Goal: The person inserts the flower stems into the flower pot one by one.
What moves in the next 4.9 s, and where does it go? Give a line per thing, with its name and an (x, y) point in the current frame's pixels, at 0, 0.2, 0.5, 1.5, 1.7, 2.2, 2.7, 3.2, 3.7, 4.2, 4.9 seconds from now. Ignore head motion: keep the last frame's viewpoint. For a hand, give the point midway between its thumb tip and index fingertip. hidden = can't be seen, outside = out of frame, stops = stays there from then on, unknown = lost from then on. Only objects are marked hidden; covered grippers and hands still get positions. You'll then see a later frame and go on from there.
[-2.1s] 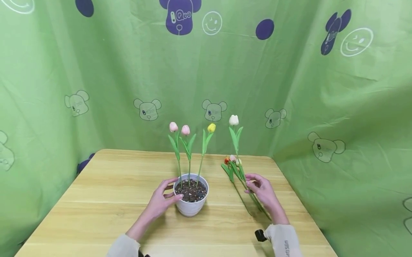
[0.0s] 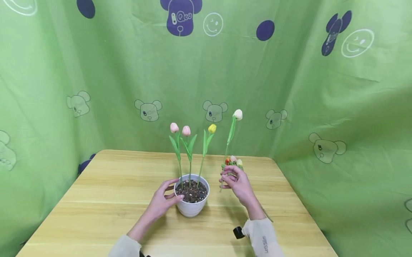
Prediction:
white artificial tulip: (229, 143) (224, 142) (221, 142) (211, 139) (208, 141) (199, 144) (192, 147) (187, 148) (182, 148) (187, 147) (175, 156)
right hand: (232, 172) (229, 171) (226, 170) (215, 167) (212, 169) (202, 173) (195, 175) (193, 176) (191, 178) (192, 174) (190, 181)

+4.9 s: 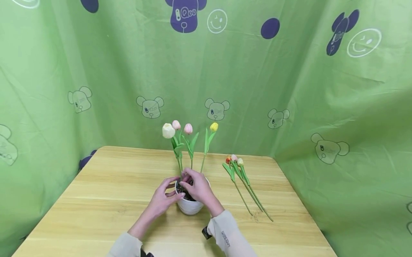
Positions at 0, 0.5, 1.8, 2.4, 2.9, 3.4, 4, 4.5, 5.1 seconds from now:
white artificial tulip: (177, 153) (179, 155) (178, 156) (176, 157) (177, 157) (179, 154) (178, 162) stops

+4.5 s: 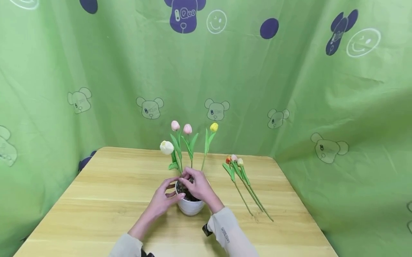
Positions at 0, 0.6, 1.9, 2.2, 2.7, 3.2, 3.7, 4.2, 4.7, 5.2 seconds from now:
right hand: (191, 179) (191, 179) (191, 174) (191, 174) (191, 180) (191, 181) (191, 178) (192, 175) (201, 165) (249, 164)

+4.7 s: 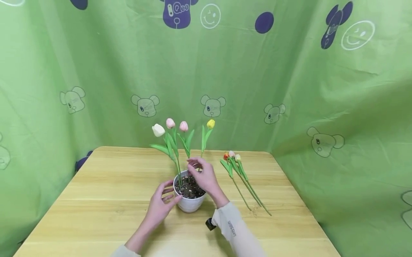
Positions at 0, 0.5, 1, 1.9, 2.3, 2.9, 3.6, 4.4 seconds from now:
right hand: (198, 163) (246, 160) (267, 176) (265, 187) (263, 189) (263, 189) (271, 200) (276, 196)

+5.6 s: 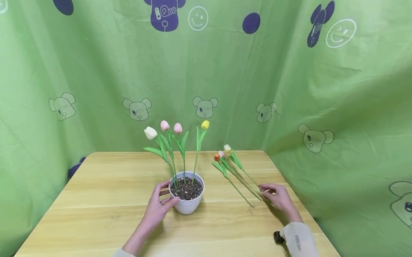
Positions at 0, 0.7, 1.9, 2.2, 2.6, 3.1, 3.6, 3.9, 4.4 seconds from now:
cream-peach artificial tulip: (243, 170) (242, 162) (241, 147) (236, 145) (226, 140) (215, 139) (205, 140) (200, 140) (197, 142)
right hand: (270, 188) (263, 182) (245, 170) (238, 168) (227, 166) (216, 166) (208, 167) (205, 164) (201, 167)

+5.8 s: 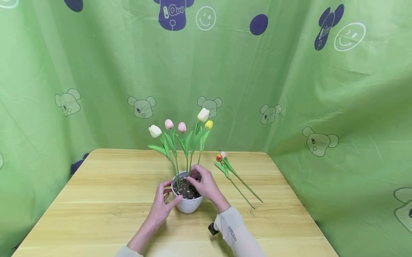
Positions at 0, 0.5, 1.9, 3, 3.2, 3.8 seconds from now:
cream-peach artificial tulip: (193, 148) (188, 148) (182, 155) (189, 152) (188, 152) (185, 153)

